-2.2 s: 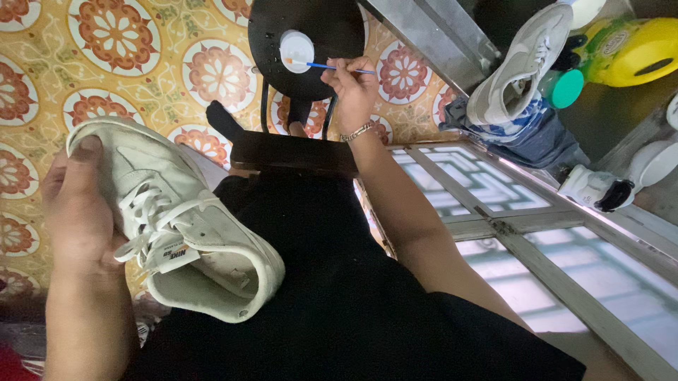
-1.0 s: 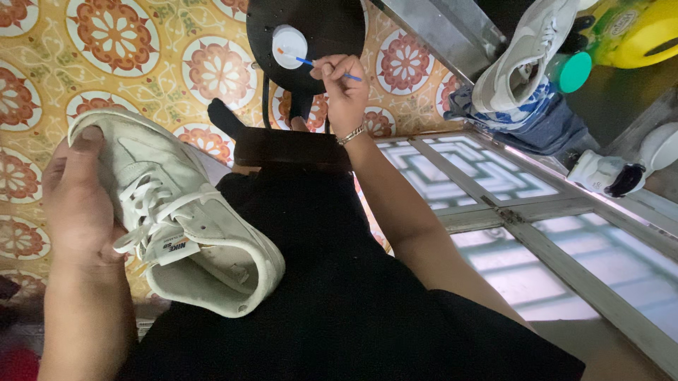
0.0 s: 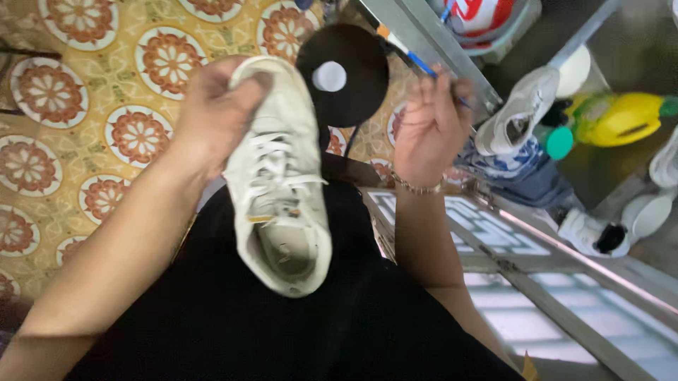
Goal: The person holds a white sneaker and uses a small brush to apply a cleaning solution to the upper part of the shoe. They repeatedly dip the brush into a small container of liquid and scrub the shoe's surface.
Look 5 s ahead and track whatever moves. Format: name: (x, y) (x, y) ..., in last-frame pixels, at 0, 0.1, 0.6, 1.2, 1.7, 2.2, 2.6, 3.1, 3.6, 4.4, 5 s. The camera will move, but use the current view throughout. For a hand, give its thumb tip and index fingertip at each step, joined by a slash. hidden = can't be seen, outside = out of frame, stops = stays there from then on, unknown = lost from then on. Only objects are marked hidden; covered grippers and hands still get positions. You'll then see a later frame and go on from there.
white Nike sneaker: (280, 178) (310, 181) (356, 181) (356, 180) (347, 176) (269, 134) (256, 52) (349, 19) (400, 1) stops
small blue paintbrush: (422, 66) (440, 86) (426, 112) (416, 108) (404, 117) (431, 99) (362, 93) (333, 91) (353, 94) (477, 80) outside
translucent plastic bottle: (321, 79) (321, 79) (321, 79) (321, 79) (321, 79) (321, 79) (307, 93) (300, 100) (322, 113) (393, 106) (609, 83)
white plastic bottle cap: (332, 76) (332, 76) (332, 76) (332, 76) (332, 76) (332, 76) (332, 76) (354, 48) (400, 50) (457, 109) (488, 126)
left hand: (269, 79)/(277, 78) (309, 74)/(318, 74) (372, 75)/(378, 76) (372, 74)/(379, 70) (348, 68)/(356, 67) (245, 93)/(253, 74) (208, 87)/(228, 73) unknown
right hand: (447, 81)/(456, 88) (466, 104)/(480, 110) (430, 121)/(457, 139) (407, 117)/(431, 143) (410, 126)/(418, 149) (445, 111)/(448, 107) (332, 107)/(341, 85) (296, 115)/(309, 83) (317, 124)/(329, 97) (406, 122)/(428, 95) (621, 34)/(657, 19)

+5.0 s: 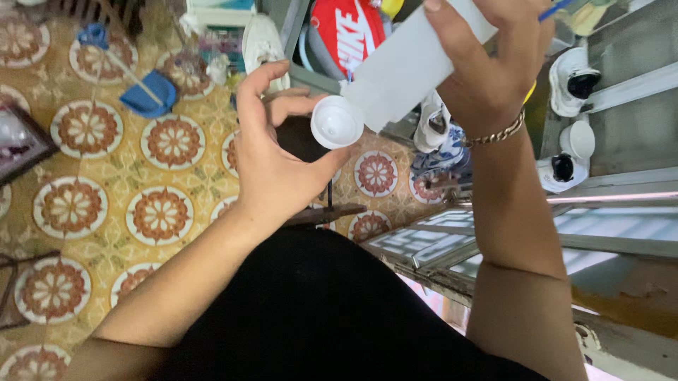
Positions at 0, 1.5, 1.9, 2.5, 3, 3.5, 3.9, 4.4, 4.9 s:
small blue paintbrush: (555, 8) hidden hidden hidden hidden hidden hidden hidden outside
translucent plastic bottle: (415, 61) hidden hidden hidden (294, 32) stops
white plastic bottle cap: (337, 122) (288, 139) (279, 138) (275, 142) (270, 136) (273, 132) stops
left hand: (348, 142)/(280, 75) (323, 142)/(212, 51) (320, 132)/(197, 52) (314, 131)/(192, 61) (312, 129)/(184, 57) (314, 129)/(184, 49) (315, 127)/(184, 55) (309, 126)/(186, 48) (314, 122)/(194, 55)

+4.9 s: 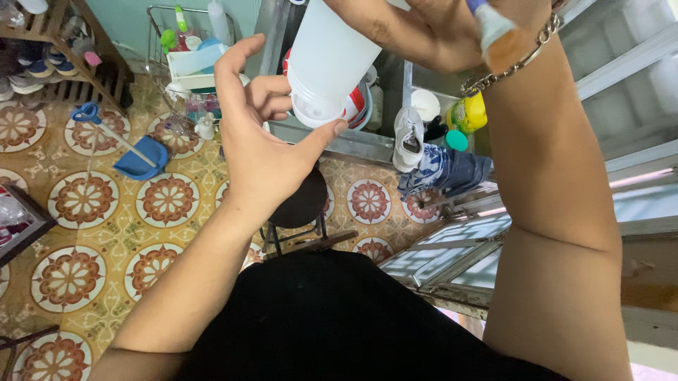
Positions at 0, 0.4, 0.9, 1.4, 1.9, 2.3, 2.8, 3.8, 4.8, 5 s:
small blue paintbrush: (479, 8) (468, 12) (461, 10) (488, 38) (508, 59) (510, 85) (502, 112) (349, 163) (422, 183) (428, 179)
translucent plastic bottle: (334, 51) (332, 51) (332, 52) (369, 46) (401, 90) (407, 110) (415, 126) (287, 172) (395, 176) (407, 164)
white plastic bottle cap: (318, 110) (317, 110) (316, 111) (316, 99) (334, 96) (347, 96) (373, 103) (252, 98) (413, 184) (421, 174)
left hand: (339, 123)/(258, 50) (337, 124)/(258, 50) (336, 124)/(258, 54) (339, 119)/(256, 47) (346, 122)/(279, 50) (355, 122)/(294, 52) (368, 131)/(312, 58) (272, 129)/(200, 46) (371, 152)/(376, 122) (344, 120)/(344, 110)
right hand: (391, 4)/(358, 10) (383, 7)/(350, 13) (385, 10)/(353, 13) (421, 37)/(410, 5) (395, 110)/(424, 66) (400, 140)/(427, 99) (396, 160)/(425, 125) (265, 196)/(297, 164) (368, 181)/(392, 171) (383, 168)/(404, 163)

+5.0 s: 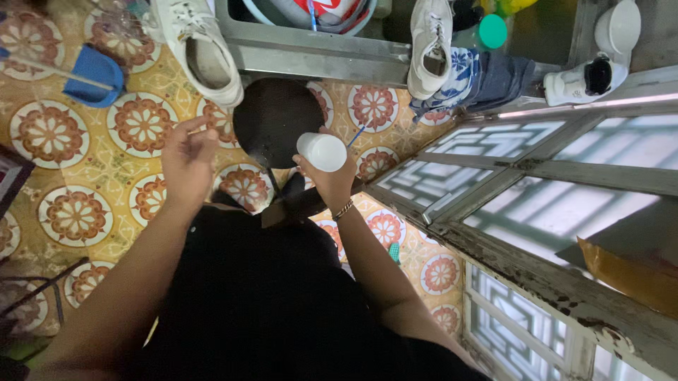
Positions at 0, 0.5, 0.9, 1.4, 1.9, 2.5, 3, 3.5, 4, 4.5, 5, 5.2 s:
white Nike sneaker: (197, 40) (211, 54) (175, 85) (200, 106) (209, 90) (161, 98) (120, 102) (199, 150) (224, 202) (224, 209) (233, 204) (240, 194)
small blue paintbrush: (358, 134) (343, 98) (336, 107) (345, 117) (333, 203) hidden hidden (357, 232) (370, 175) (376, 176) (392, 193) (393, 225)
translucent plastic bottle: (309, 146) (281, 83) (267, 83) (293, 82) (329, 156) (329, 156) (329, 156) (329, 156) (329, 156) (329, 156) (329, 156) hidden
white plastic bottle cap: (327, 152) (295, 86) (286, 88) (311, 87) (348, 162) stops
left hand: (212, 136)/(207, 122) (220, 77)/(208, 62) (164, 116)/(170, 93) (170, 129)/(187, 93) (171, 112)/(192, 75) (163, 95)/(257, 20) (224, 106)/(252, 55) (268, 110)/(287, 59) (247, 129)/(272, 94) (245, 135)/(277, 98) (265, 137)/(306, 92) (285, 134)/(321, 96)
right hand: (296, 158)/(321, 132) (283, 89)/(308, 87) (279, 82)/(307, 87) (289, 91)/(324, 88) (286, 172)/(303, 170) (175, 137)/(200, 130) (202, 200)/(263, 206) (366, 266)/(383, 246) (374, 178)/(381, 175) (382, 181)/(391, 176) (401, 206)/(409, 203) (399, 248)/(406, 245)

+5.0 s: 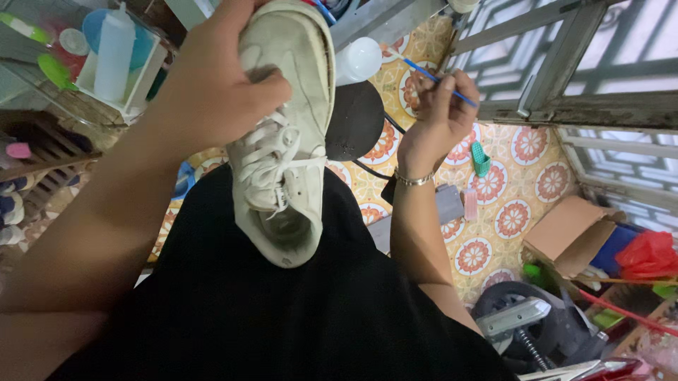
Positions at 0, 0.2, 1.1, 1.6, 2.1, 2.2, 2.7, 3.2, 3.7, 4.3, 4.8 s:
white Nike sneaker: (284, 135) (288, 132) (289, 138) (288, 137) (295, 138) (297, 138) (298, 139) (299, 138) (287, 134) (249, 134) (247, 127)
small blue paintbrush: (432, 78) (454, 97) (363, 127) (369, 129) (368, 115) (366, 124) (370, 145) (378, 131) (397, 142) (381, 78) (404, 73)
left hand: (276, 81)/(280, 1) (293, 71)/(299, 3) (299, 82)/(303, 14) (298, 84)/(302, 9) (307, 85)/(303, 10) (309, 83)/(303, 19) (313, 83)/(306, 20) (310, 85)/(307, 23) (291, 78)/(289, 18) (240, 84)/(237, 18) (229, 23)/(242, 30)
right hand: (450, 83)/(456, 75) (475, 114)/(481, 107) (362, 150)/(363, 153) (366, 155)/(372, 161) (355, 154)/(364, 157) (359, 155)/(367, 160) (369, 164)/(378, 171) (372, 162)/(380, 166) (418, 161)/(432, 166) (387, 80)/(391, 77) (422, 76)/(427, 71)

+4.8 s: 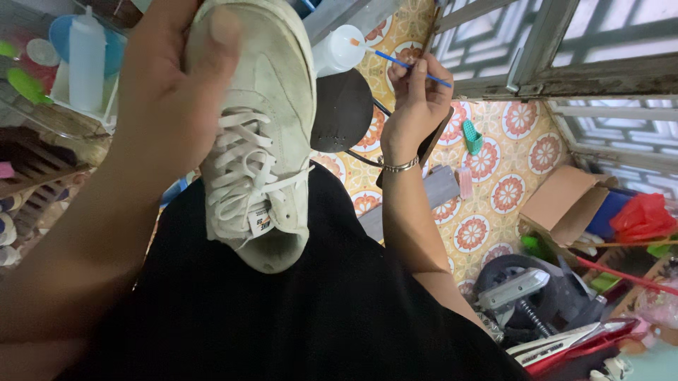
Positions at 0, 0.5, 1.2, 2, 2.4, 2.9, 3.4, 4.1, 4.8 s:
white Nike sneaker: (258, 135) (275, 139) (283, 147) (288, 149) (288, 150) (290, 149) (295, 151) stops
small blue paintbrush: (403, 64) (407, 77) (433, 78) (364, 91) (369, 86) (377, 96) (372, 99) (397, 96) (384, 110)
left hand: (234, 30)/(245, 35) (291, 34)/(292, 28) (297, 44)/(302, 50) (306, 50)/(296, 54) (311, 50)/(296, 55) (314, 53)/(299, 55) (323, 56)/(310, 55) stops
right hand: (421, 66)/(425, 60) (428, 77)/(431, 72) (452, 85)/(457, 76) (376, 103)/(384, 110) (373, 96)/(376, 108) (381, 103)/(387, 116) (387, 114)/(394, 125) (408, 110)/(421, 118) (389, 121)/(393, 132)

